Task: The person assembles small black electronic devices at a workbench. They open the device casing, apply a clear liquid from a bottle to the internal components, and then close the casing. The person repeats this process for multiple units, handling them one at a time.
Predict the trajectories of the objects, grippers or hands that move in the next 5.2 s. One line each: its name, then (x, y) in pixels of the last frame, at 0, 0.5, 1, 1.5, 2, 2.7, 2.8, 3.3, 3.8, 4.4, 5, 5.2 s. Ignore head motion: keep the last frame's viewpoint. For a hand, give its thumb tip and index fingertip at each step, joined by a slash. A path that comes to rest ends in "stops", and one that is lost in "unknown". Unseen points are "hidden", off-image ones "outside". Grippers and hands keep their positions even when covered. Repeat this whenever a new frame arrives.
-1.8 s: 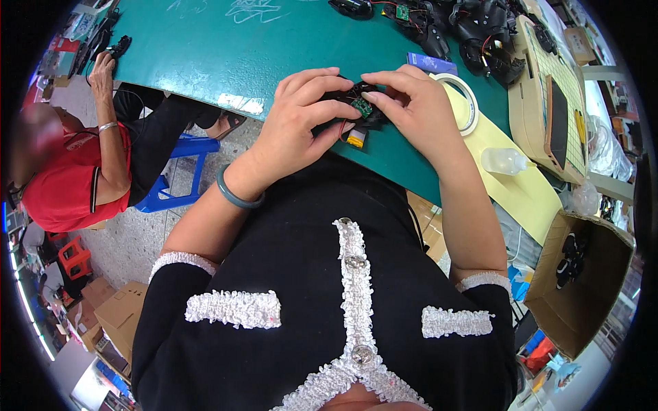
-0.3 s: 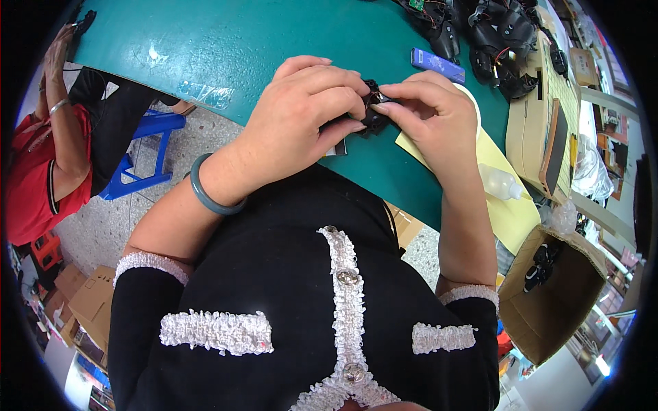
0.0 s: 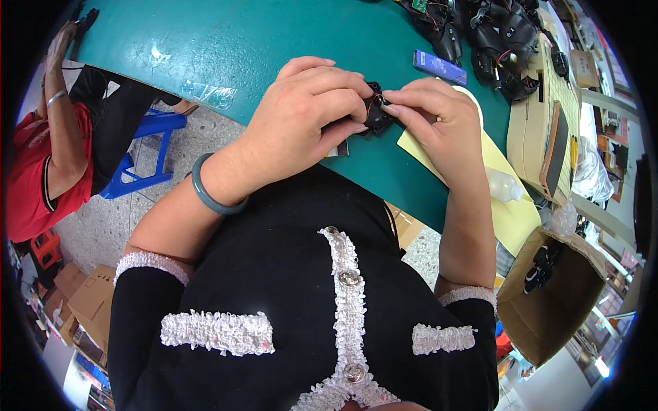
black casing half with circuit board and wired battery: (376, 108) (374, 107) (375, 111) (376, 112) (376, 111) (379, 113) (378, 113) (376, 111) (374, 107) (386, 115) stops
black rounded casing cover: hidden hidden hidden hidden hidden hidden hidden hidden (356, 111) (377, 97) (381, 97) (382, 94)
left hand: (353, 126)/(353, 116) (354, 122)/(354, 117) (355, 121)/(354, 116) (355, 122)/(354, 115) (357, 124)/(355, 117) (358, 123)/(357, 118) (356, 123)/(356, 118) (352, 121)/(361, 109) (364, 121)/(388, 81) (393, 114)/(393, 95) (378, 105)/(398, 92) (379, 103)/(396, 89)
right hand: (392, 111)/(390, 96) (392, 106)/(389, 94) (392, 118)/(387, 93) (395, 115)/(391, 96) (388, 107)/(389, 99) (415, 131)/(389, 103) (413, 129)/(387, 103) (411, 124)/(387, 100) (384, 121)/(405, 89) (392, 116)/(406, 97) stops

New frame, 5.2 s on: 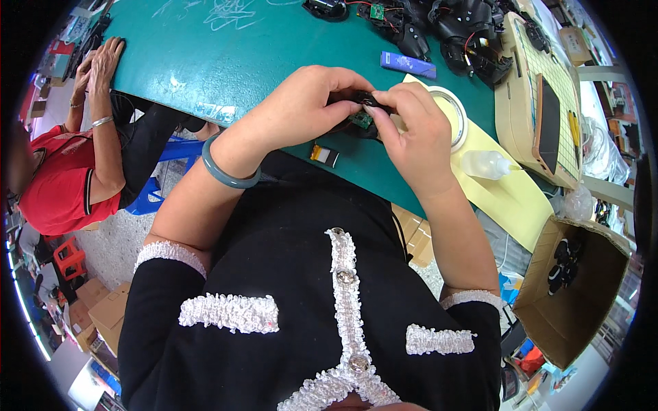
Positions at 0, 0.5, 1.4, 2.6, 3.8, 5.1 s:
black casing half with circuit board and wired battery: (362, 119) (361, 123) (358, 113) (352, 103) (330, 108) (335, 115)
black rounded casing cover: (357, 99) (358, 109) (310, 95) (311, 116) hidden (347, 135)
left hand: (355, 107)/(370, 93) (371, 115)/(367, 102) (312, 113)/(319, 69) (333, 123)/(342, 75) (380, 101)/(400, 75) (324, 137)/(333, 130)
right hand: (372, 115)/(380, 99) (366, 119)/(378, 102) (376, 115)/(380, 89) (361, 169)/(373, 147) (353, 149)/(336, 129) (361, 133)/(371, 121)

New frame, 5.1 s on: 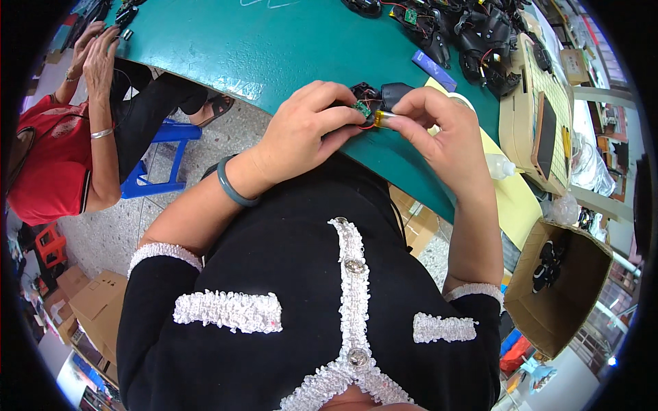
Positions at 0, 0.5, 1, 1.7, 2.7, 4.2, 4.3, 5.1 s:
black casing half with circuit board and wired battery: (364, 105) (364, 99) (369, 94) (382, 93) (382, 93) (382, 95) (380, 94) (361, 92)
left hand: (347, 125)/(359, 119) (343, 111)/(347, 101) (354, 117)/(358, 99) (361, 100)/(372, 79) (368, 112)/(384, 98) (381, 108)/(380, 84) (383, 107)/(379, 80) (366, 96)/(370, 75)
right hand: (389, 125)/(399, 115) (385, 101)/(392, 96) (389, 97)/(396, 95) (407, 112)/(412, 106) (397, 93)/(408, 93) (394, 91)/(399, 81) (394, 93)/(401, 79) (457, 176)/(483, 175)

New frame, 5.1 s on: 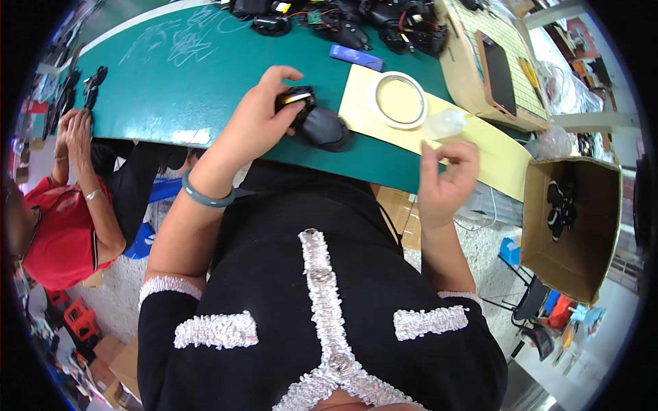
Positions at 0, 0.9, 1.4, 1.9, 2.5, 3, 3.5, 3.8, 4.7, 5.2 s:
black casing half with circuit board and wired battery: (295, 105) (304, 103) (305, 102) (305, 102) (302, 104) (303, 103) (303, 104) (297, 99) (317, 136) (320, 133)
black rounded casing cover: (325, 128) (325, 128) (325, 128) (325, 128) (325, 128) (325, 128) (325, 128) (321, 126) (336, 110) (334, 105)
clear squeeze bottle with yellow nozzle: (444, 124) (367, 77) (364, 77) (371, 81) (375, 90) (362, 101) (370, 100) (354, 147) (337, 78) (378, 149)
left hand: (301, 106)/(298, 87) (306, 106)/(310, 99) (306, 105)/(311, 98) (307, 106)/(310, 98) (303, 100)/(314, 88) (282, 99)/(308, 87) (283, 98)/(310, 81) (282, 96)/(306, 76) (300, 125)/(320, 116) (303, 123)/(323, 113)
right hand: (414, 149)/(440, 138) (375, 90)/(367, 59) (378, 86)/(365, 61) (385, 89)/(373, 63) (388, 96)/(379, 73) (374, 109)/(363, 85) (373, 117)/(369, 84) (350, 178)/(353, 136) (334, 105)/(331, 61) (385, 157)/(380, 129)

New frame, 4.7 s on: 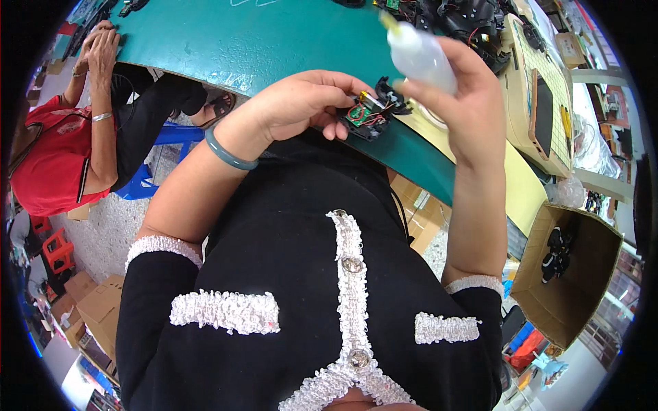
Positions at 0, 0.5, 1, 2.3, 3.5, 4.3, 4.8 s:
black casing half with circuit board and wired battery: (364, 115) (368, 113) (369, 114) (368, 112) (370, 105) stops
black rounded casing cover: (393, 96) (391, 90) (391, 90) (391, 90) (396, 90) (410, 108) (398, 112)
clear squeeze bottle with yellow nozzle: (422, 64) (432, 146) (434, 145) (502, 159) (499, 164) stops
left hand: (351, 99)/(371, 97) (354, 98)/(374, 94) (355, 98)/(377, 96) (352, 94)/(373, 92) (355, 83)/(373, 86) (363, 68)/(376, 87) (369, 67)/(373, 93)
right hand: (402, 90)/(410, 47) (426, 155)/(432, 127) (434, 151)/(435, 126) (492, 151)/(514, 144) (393, 117)/(399, 73) (391, 131)/(407, 89) (377, 134)/(394, 91)

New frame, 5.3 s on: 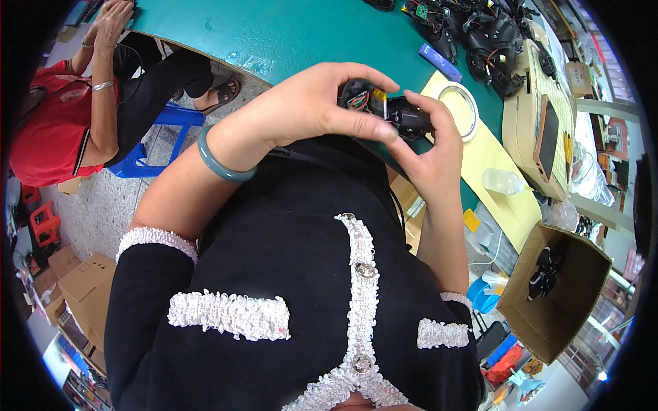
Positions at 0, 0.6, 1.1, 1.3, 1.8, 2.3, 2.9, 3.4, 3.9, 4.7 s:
black casing half with circuit board and wired battery: (362, 101) (355, 105) (365, 96) (365, 94) (362, 96) (374, 101) (392, 102) (393, 105) (389, 110) (388, 102)
black rounded casing cover: (409, 118) (404, 115) (415, 120) (422, 125) (406, 136) (430, 136) (448, 152) (445, 137) (434, 127) (424, 112)
left hand: (384, 135)/(396, 93) (362, 146)/(383, 70) (367, 142)/(388, 67) (371, 145)/(387, 58) (366, 149)/(372, 57) (381, 157)/(386, 61) (388, 152)/(411, 60) (404, 161)/(402, 57) (386, 161)/(403, 69) (375, 140)/(408, 54)
right hand: (383, 136)/(408, 99) (379, 130)/(405, 97) (383, 142)/(419, 97) (391, 148)/(428, 98) (377, 159)/(417, 109) (402, 167)/(429, 102) (395, 174)/(457, 117) (434, 157)/(452, 103) (407, 151)/(441, 97) (398, 127)/(431, 94)

